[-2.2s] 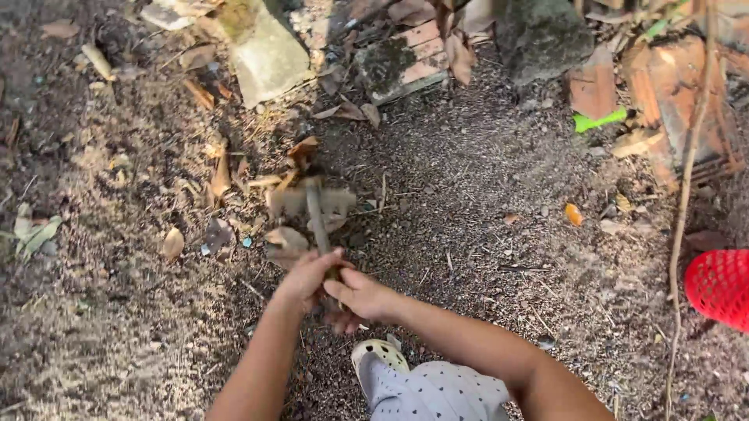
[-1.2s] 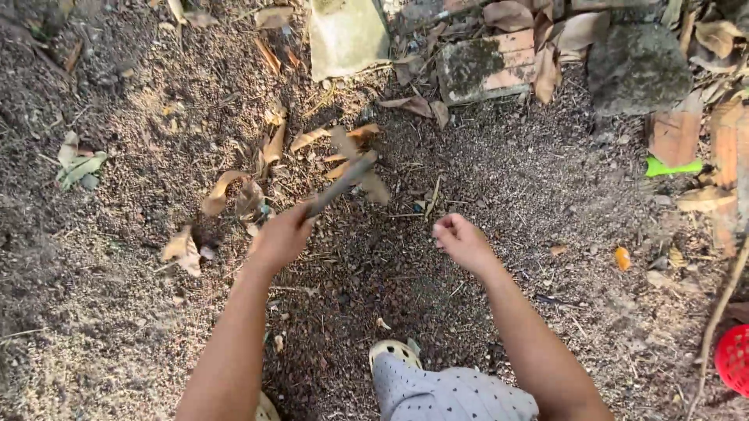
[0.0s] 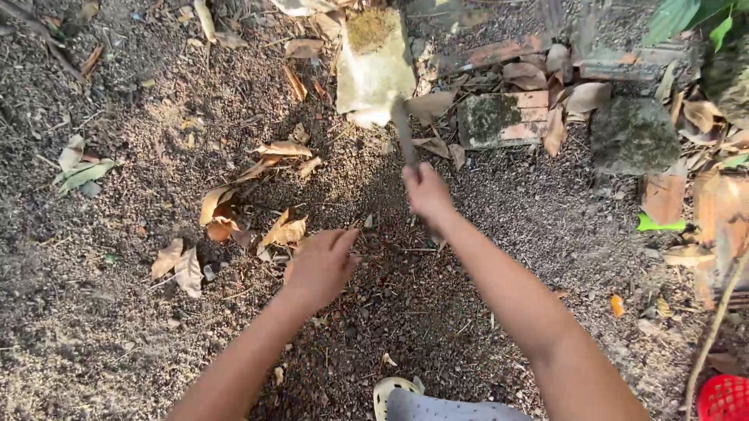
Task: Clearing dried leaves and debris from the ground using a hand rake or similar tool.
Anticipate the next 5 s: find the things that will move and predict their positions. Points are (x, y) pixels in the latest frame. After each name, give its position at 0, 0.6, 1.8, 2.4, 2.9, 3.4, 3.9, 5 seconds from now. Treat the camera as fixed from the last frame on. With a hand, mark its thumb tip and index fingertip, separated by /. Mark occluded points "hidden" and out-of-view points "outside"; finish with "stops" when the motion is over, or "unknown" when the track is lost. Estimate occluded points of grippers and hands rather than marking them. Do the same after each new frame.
small wooden hand rake: (405, 134) (347, 208) (170, 260) (277, 175) (184, 174) (131, 259) (187, 292) (126, 28)
left hand: (358, 259)/(357, 230) (294, 271)/(321, 251) (79, 356)/(65, 343) (188, 356)/(207, 324) outside (112, 370)/(60, 353) outside unknown
right hand: (404, 170)/(410, 180) (347, 236)/(345, 238) (167, 316)/(179, 268) (277, 213)/(287, 202) (191, 215)/(203, 205) (169, 308)/(174, 300) (214, 330)/(224, 321) (161, 79)/(173, 72)

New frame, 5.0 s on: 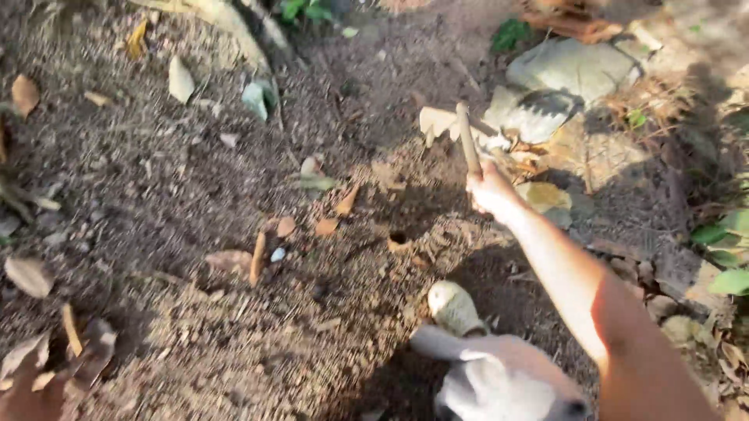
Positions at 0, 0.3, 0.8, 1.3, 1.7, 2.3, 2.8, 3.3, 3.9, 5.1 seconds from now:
small wooden hand rake: (467, 138) (503, 154) (527, 149) (494, 173) (422, 162) (429, 164) (422, 161) (429, 139) (265, 153) (208, 199)
rolled brown leaf: (258, 257) (258, 257) (258, 257) (258, 257) (258, 257) (258, 257) (258, 257) (250, 247) (243, 243) hidden
right hand: (467, 172)/(469, 169) (496, 183)/(501, 180) (509, 166)/(512, 168) (476, 194)/(481, 192) (433, 186)/(424, 195) (439, 185)/(431, 197) (414, 187)/(414, 195) (405, 153)/(405, 159) (311, 225)/(305, 193) (326, 204)/(321, 202)

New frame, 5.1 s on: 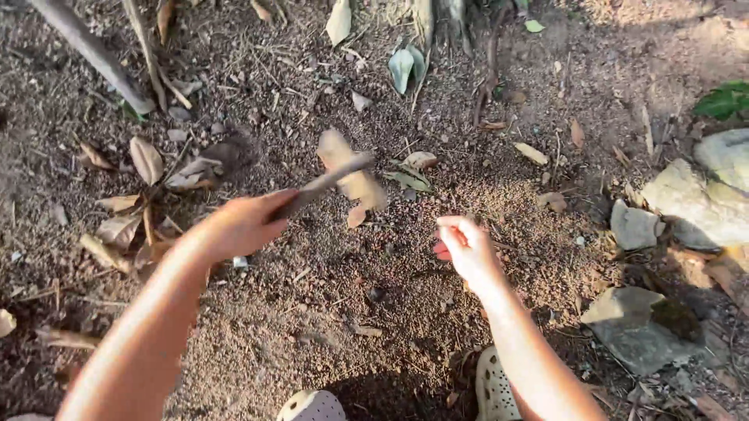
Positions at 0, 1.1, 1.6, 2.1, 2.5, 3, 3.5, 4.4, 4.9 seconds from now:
small wooden hand rake: (336, 177) (356, 221) (27, 330) (217, 214) (46, 269) (245, 159) outside outside outside
left hand: (286, 226)/(297, 200) (315, 253)/(332, 235) (21, 391)/(31, 360) (174, 262)/(192, 244) (1, 344)/(11, 308) (211, 194)/(223, 171) outside outside outside
right hand: (441, 232)/(436, 225) (400, 263)/(392, 257) (378, 255)/(371, 252) (377, 263)/(370, 256) (383, 247)/(376, 243) (421, 266)/(414, 257) (370, 240)/(365, 238) (357, 252)/(351, 248) (361, 259)/(355, 255)

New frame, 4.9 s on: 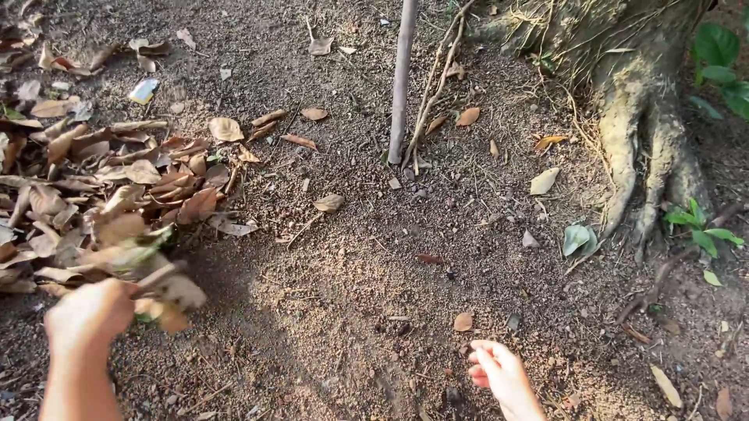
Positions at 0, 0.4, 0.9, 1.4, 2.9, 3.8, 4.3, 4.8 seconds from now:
small wooden hand rake: (161, 281) (345, 210) (205, 189) (460, 207) (646, 121) (530, 204) (571, 135) (439, 188)
pair of blue-green leaves: (579, 240) (579, 240) (579, 240) (579, 240) (579, 240) (521, 206) (392, 153) (392, 153)
pale yellow-green oval leaf: (544, 181) (544, 181) (544, 181) (544, 181) (544, 181) (544, 181) (544, 181) (459, 199)
left hand: (136, 302)/(137, 293) (305, 240)/(312, 226) (198, 238)/(187, 218) (419, 263)/(425, 224) (290, 234)/(290, 223) (467, 231)/(457, 210) (420, 228)/(402, 206) (414, 235)/(387, 211)
right hand: (477, 350)/(469, 344) (467, 351)/(460, 343) (475, 352)/(466, 347) (463, 330)/(450, 326) (631, 190)/(625, 198) (527, 219)/(522, 222) (557, 160)/(553, 166) (455, 215)/(455, 225)

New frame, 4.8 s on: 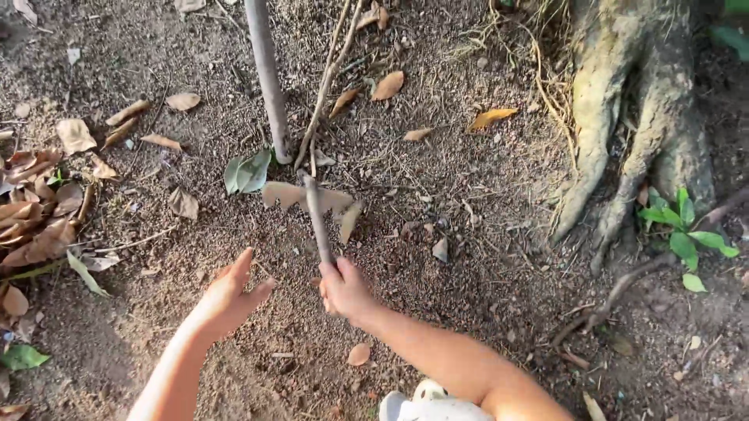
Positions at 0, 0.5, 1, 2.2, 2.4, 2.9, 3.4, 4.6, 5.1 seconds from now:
small wooden hand rake: (315, 213) (505, 131) (391, 106) (422, 88) (355, 176) (459, 132) (360, 233) (308, 210) (292, 245)
pale yellow-green oval leaf: (349, 221) (325, 204) (325, 204) (185, 313) (160, 330) (172, 325) stops
narrow yellow-orange leaf: (493, 118) (493, 118) (493, 118) (493, 118) (493, 118) (434, 137) (332, 216) stops
left hand: (273, 281)/(250, 245) (274, 296)/(255, 261) (280, 300)/(261, 266) (253, 321)/(242, 297) (219, 327)/(203, 303) (305, 316)/(295, 286) (283, 328)/(266, 299) (234, 313)/(190, 299) (284, 324)/(276, 293)
right hand: (336, 246)/(335, 259) (486, 140)/(476, 156) (389, 154)/(390, 163) (415, 119)/(412, 136) (358, 214)/(360, 224) (442, 167)/(440, 180) (353, 267)/(351, 277) (335, 263)/(340, 270) (328, 272)/(331, 282)

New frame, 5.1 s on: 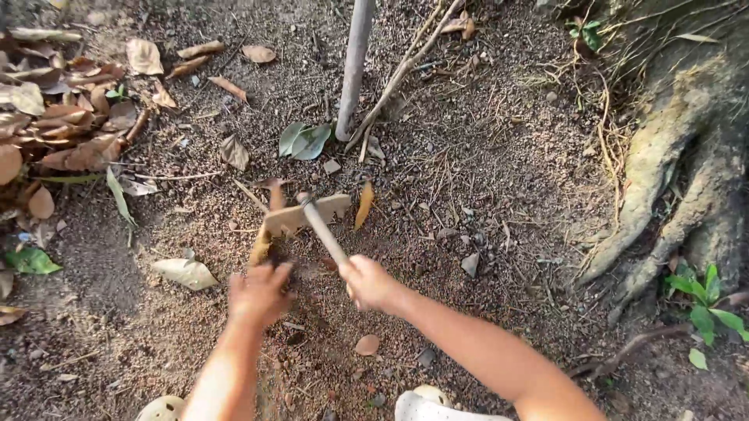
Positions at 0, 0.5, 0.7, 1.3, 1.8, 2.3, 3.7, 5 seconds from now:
small wooden hand rake: (318, 225) (377, 203) (407, 202) (403, 173) (231, 198) (184, 99) (105, 176) (77, 246)
pale yellow-green oval leaf: (185, 274) (185, 274) (185, 274) (185, 274) (185, 274) (185, 274) (185, 274) (125, 236)
narrow yellow-orange leaf: (364, 205) (364, 205) (364, 205) (364, 205) (220, 188) (146, 180) hidden hidden
long pale green leaf: (119, 196) (119, 196) (119, 196) (119, 196) (29, 143) outside hidden hidden
left hand: (290, 299)/(288, 267) (172, 296)/(167, 247) (209, 294)/(216, 241) (208, 263)/(225, 261) (93, 173)/(101, 163) (170, 163)/(180, 155) (46, 183)/(76, 176) (31, 243)/(57, 240)
right hand: (346, 259)/(346, 270) (376, 237)/(371, 250) (396, 238)/(396, 246) (398, 190)/(396, 205) (205, 212)/(219, 211) (123, 212)/(158, 181) (230, 223)/(238, 219) (178, 205)/(191, 200)

